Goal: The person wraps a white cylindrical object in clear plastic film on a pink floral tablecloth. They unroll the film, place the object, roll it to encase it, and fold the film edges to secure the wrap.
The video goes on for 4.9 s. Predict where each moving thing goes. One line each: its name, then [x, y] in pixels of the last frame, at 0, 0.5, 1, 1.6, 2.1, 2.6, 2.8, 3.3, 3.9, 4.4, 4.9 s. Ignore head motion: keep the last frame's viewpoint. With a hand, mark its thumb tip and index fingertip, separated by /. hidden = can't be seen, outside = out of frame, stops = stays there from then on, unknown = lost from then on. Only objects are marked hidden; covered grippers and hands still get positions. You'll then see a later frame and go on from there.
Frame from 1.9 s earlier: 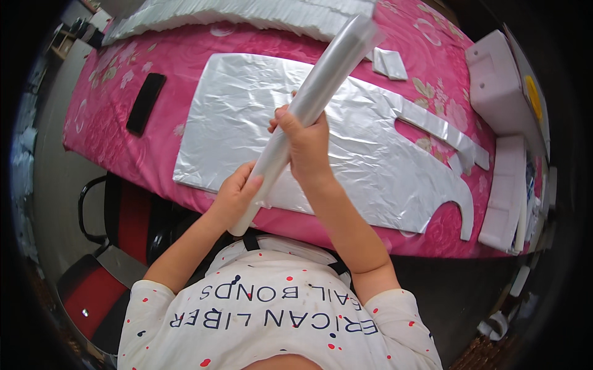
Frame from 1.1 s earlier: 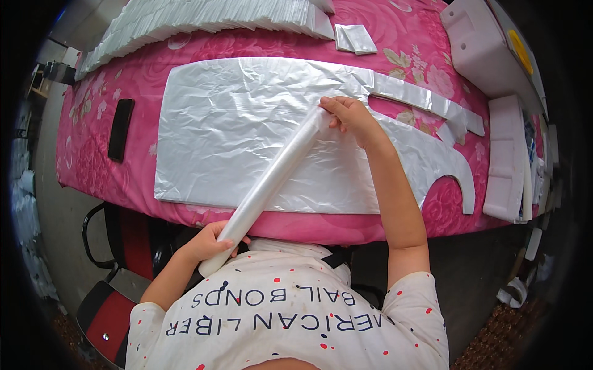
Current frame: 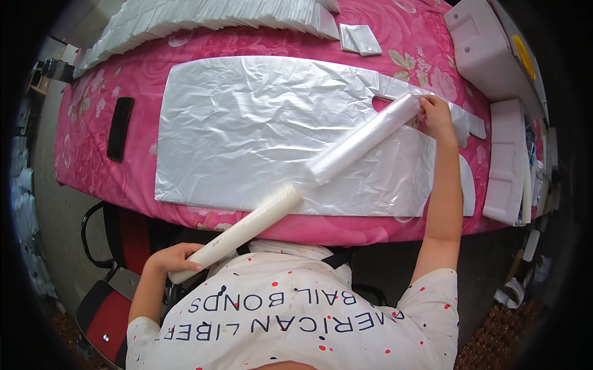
white plastic tube: [239, 233] [301, 172] [310, 144] [385, 138] [333, 178] [331, 93] stops
translucent plastic apron sheet: [364, 140] [322, 148] [320, 135] [319, 150] [313, 150] [310, 160] [310, 160] [309, 176] [315, 151] [315, 143] [315, 140]
left hand: [204, 271]/[216, 255] [267, 183]/[283, 159] [294, 234]/[310, 195] [298, 242]/[316, 205] [300, 239]/[321, 213] [297, 241]/[316, 219] [288, 239]/[302, 223] [287, 231]/[301, 214] [292, 189]/[297, 157] [315, 193]/[311, 149] [299, 165]/[311, 141]
right hand: [417, 97]/[413, 99] [361, 88]/[358, 91] [359, 86]/[357, 80] [395, 162]/[398, 138] [359, 191]/[348, 173] [357, 107]/[346, 84] [342, 158]/[325, 138] [323, 193]/[304, 179] [326, 169]/[324, 168] [322, 153]/[325, 165] [329, 155]/[321, 138]

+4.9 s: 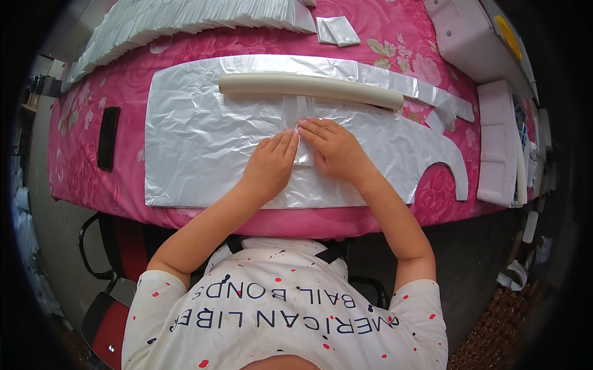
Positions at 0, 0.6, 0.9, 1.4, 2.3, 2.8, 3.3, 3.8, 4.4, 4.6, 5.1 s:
white plastic tube: [313, 87] [313, 87] [313, 87] [313, 87] [313, 87] [313, 87] [313, 87] [302, 140] [343, 155] [344, 155] [350, 153]
translucent plastic apron sheet: [299, 134] [295, 166] [292, 144] [300, 144] [240, 231] [352, 16] [354, 33] stops
translucent plastic apron sheet: [273, 126] [273, 126] [273, 126] [273, 126] [273, 126] [273, 126] [273, 126] [273, 126] [273, 126] [273, 126] [313, 143]
left hand: [285, 160]/[295, 135] [273, 188]/[284, 165] [281, 152]/[267, 121] [316, 172]/[301, 124] [240, 239]/[247, 214] [229, 205]/[213, 164] [231, 201]/[219, 166] [299, 191]/[297, 150] [346, 207]/[357, 174] [345, 208]/[359, 173] [276, 159]/[278, 159]
right hand: [314, 148]/[305, 131] [310, 171]/[306, 165] [306, 148]/[311, 155] [308, 145]/[314, 159] [274, 219]/[265, 191] [369, 31]/[369, 23] [355, 58]/[353, 40] [332, 190]/[335, 162] [456, 172]/[458, 168] [454, 173]/[456, 170] [315, 219]/[319, 204]

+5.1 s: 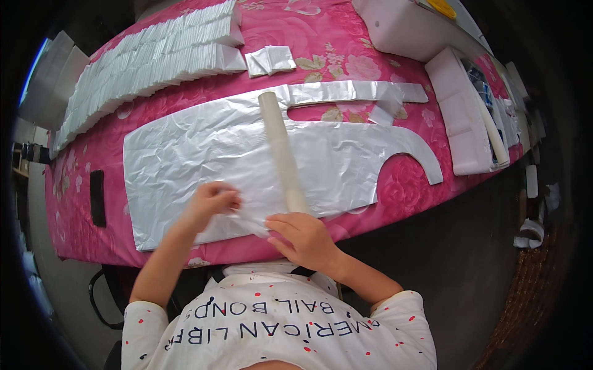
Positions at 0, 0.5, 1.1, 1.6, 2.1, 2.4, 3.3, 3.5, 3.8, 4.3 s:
translucent plastic apron sheet: [259, 171] [257, 162] [257, 162] [259, 153] [211, 152] [202, 160] [203, 173] [200, 173] [193, 176] [191, 175]
left hand: [233, 193]/[236, 192] [223, 195]/[225, 172] [279, 190]/[274, 160] unknown
right hand: [273, 238]/[272, 224] [295, 249]/[318, 243] [277, 117]/[284, 134] [421, 75]/[412, 63] [187, 172]/[168, 137] [204, 179]/[191, 171] [215, 152]/[211, 140] [215, 153]/[211, 141] [181, 181]/[187, 168] [183, 186]/[187, 178]

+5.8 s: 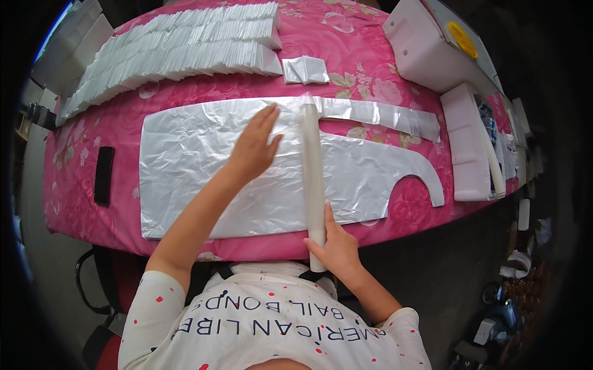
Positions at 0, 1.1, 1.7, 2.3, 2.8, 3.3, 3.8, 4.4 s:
white plastic tube: [314, 181] [314, 183] [314, 181] [315, 187] [278, 188] [216, 194] [175, 197] [150, 200]
translucent plastic apron sheet: [250, 166] [251, 169] [248, 171] [245, 172] [228, 170] [199, 180] [171, 184] [147, 187]
left hand: [279, 137]/[277, 110] [291, 140]/[292, 120] [296, 191]/[301, 165] [303, 203]/[295, 164] [226, 204]/[215, 172] [180, 252]/[164, 227] [172, 265]/[155, 241] [175, 268]/[172, 248]
right hand: [307, 243]/[333, 203] [309, 242]/[333, 204] [309, 242]/[334, 203] [318, 219]/[328, 179] [248, 229]/[239, 195] [229, 205]/[207, 180] [181, 198]/[167, 181] [136, 177]/[149, 148]

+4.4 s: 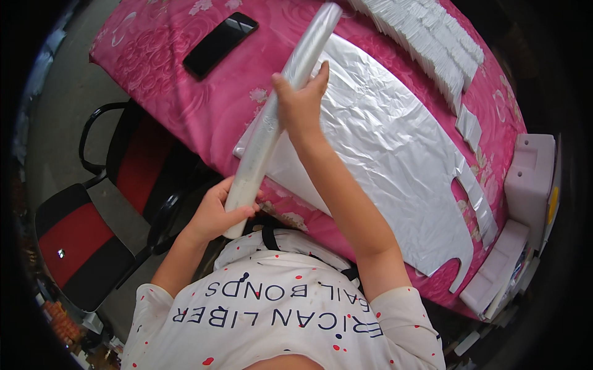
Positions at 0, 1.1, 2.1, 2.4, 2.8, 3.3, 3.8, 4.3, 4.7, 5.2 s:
white plastic tube: [274, 118] [376, 175] [339, 196] [336, 199] [329, 201] [321, 210] [343, 227] [384, 194] [384, 194] [449, 210]
translucent plastic apron sheet: [283, 102] [404, 162] [358, 188] [362, 194] [355, 197] [398, 194] [402, 189] [396, 181] [391, 184] [388, 189]
left hand: [252, 212]/[256, 183] [335, 251]/[331, 237] [303, 220]/[297, 230] [300, 222]/[296, 232] [291, 232]/[288, 228] [280, 246]/[283, 231] [278, 229]/[292, 203] [341, 241]/[368, 217] [334, 255]/[364, 221] [328, 251]/[363, 223]
right hand: [274, 79]/[307, 62] [414, 152]/[394, 126] [436, 167]/[435, 160] [426, 167]/[418, 165] [414, 172]/[409, 172] [449, 176]/[444, 177] [460, 182]/[456, 181] [437, 155]/[434, 157] [442, 167]/[449, 154] [443, 223]/[458, 212]

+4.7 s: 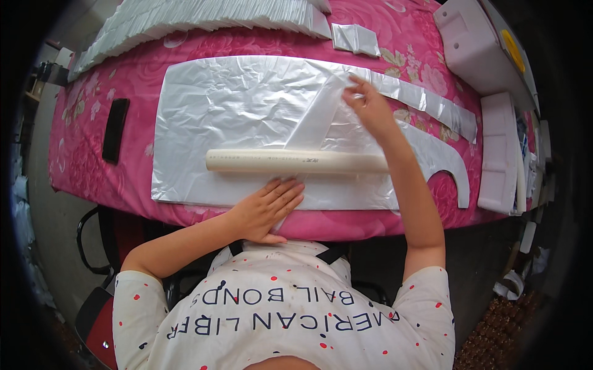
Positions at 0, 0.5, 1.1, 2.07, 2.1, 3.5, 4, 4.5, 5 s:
white plastic tube: [298, 162] [391, 131] [307, 126] [308, 94] stops
translucent plastic apron sheet: [304, 145] [303, 152] [297, 163] [297, 174] [297, 174] [302, 155] [298, 158] [296, 149] [306, 150]
left hand: [288, 242]/[299, 195] [281, 240]/[298, 197] [290, 226]/[308, 209] [276, 234]/[296, 185] [276, 233]/[296, 177] [282, 188]/[299, 172] [285, 170]/[278, 143] [286, 158]/[267, 125] [317, 176]/[302, 129]
right hand: [341, 96]/[348, 79] [395, 148]/[404, 126] [324, 137]/[317, 114] [308, 191]/[299, 177] [308, 190]/[300, 177] [316, 172]/[308, 163] [311, 165]/[312, 166] [307, 153]/[315, 164] [309, 151]/[314, 164]

